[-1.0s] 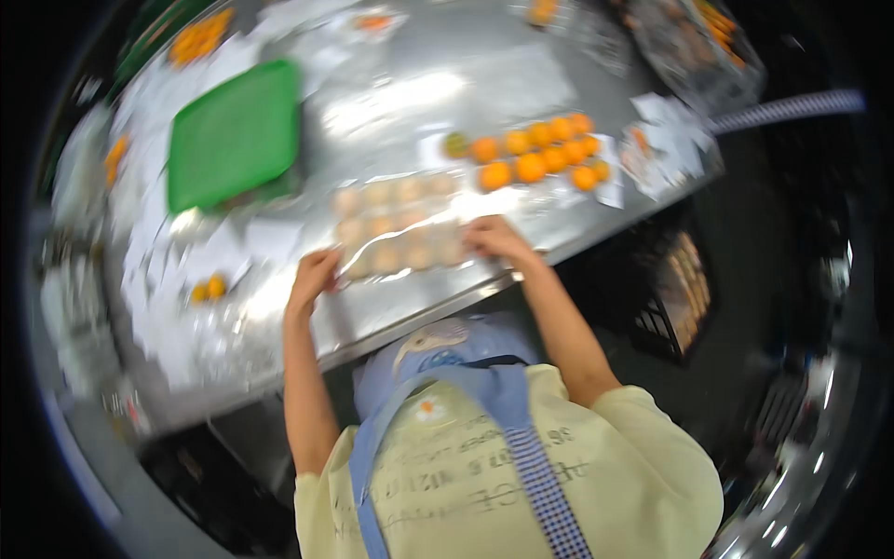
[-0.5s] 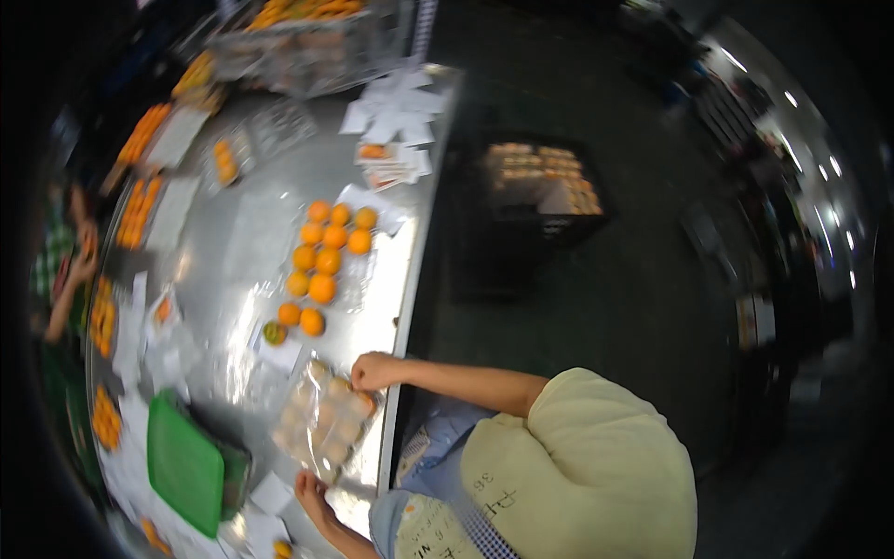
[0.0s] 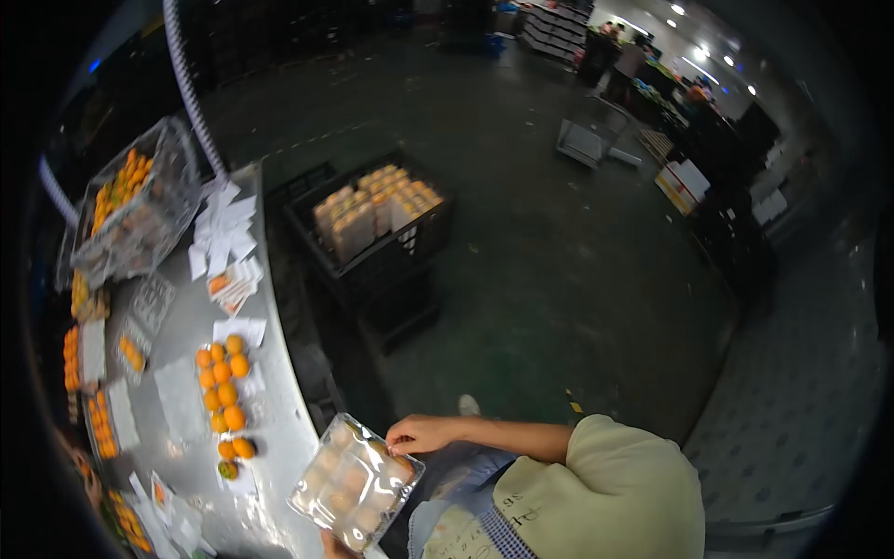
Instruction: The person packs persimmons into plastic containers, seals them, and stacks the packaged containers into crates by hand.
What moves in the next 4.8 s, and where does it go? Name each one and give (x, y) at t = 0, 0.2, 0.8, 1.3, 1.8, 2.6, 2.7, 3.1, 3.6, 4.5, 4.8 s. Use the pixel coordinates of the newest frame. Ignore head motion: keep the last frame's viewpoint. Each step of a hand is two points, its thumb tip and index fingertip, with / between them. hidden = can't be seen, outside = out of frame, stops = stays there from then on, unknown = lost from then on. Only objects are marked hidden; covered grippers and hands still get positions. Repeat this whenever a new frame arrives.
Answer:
clear plastic container of persimmons: (356, 484) (413, 417) (510, 232) (521, 160) (479, 139) (376, 143) (367, 149) (342, 170) (335, 197) (306, 238) (306, 232)
left hand: (336, 524)/(333, 519) (385, 442)/(378, 436) (486, 243)/(472, 245) (483, 145)/(477, 148) (443, 177)/(438, 180) (380, 152)/(374, 164) (381, 157)/(375, 165) (380, 162)/(376, 167) stops
right hand: (394, 454)/(394, 451) (470, 390)/(467, 388) (540, 223)/(525, 225) (542, 159)/(537, 162) (486, 132)/(483, 133) (381, 138)/(376, 139) (372, 143)/(366, 144) (346, 165)/(339, 167) (331, 189)/(332, 193) (302, 231)/(304, 234) (303, 222)/(305, 224)

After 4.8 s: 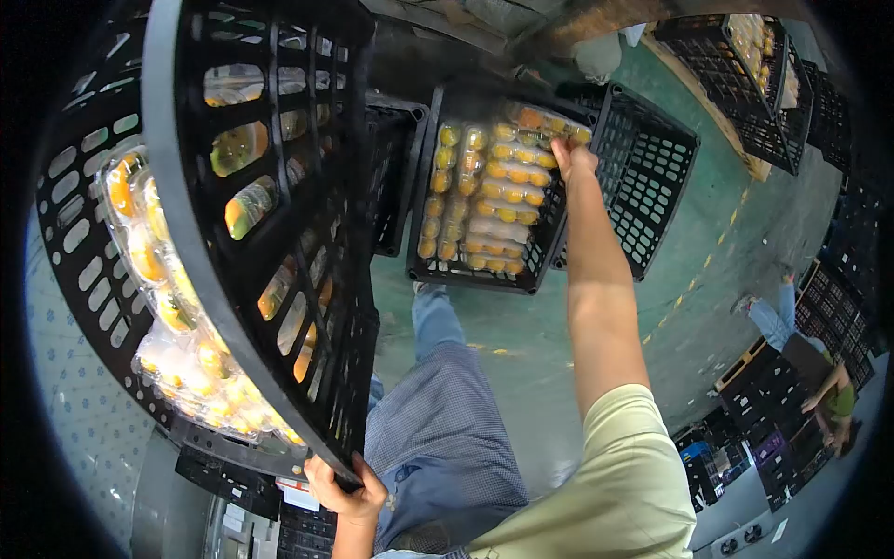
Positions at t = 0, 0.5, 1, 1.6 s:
clear plastic container of persimmons: (549, 124) (544, 121) (533, 124) (528, 116)
right hand: (574, 135)/(567, 137) (575, 134)/(582, 140) (515, 133)/(524, 110) (530, 120)/(533, 99)

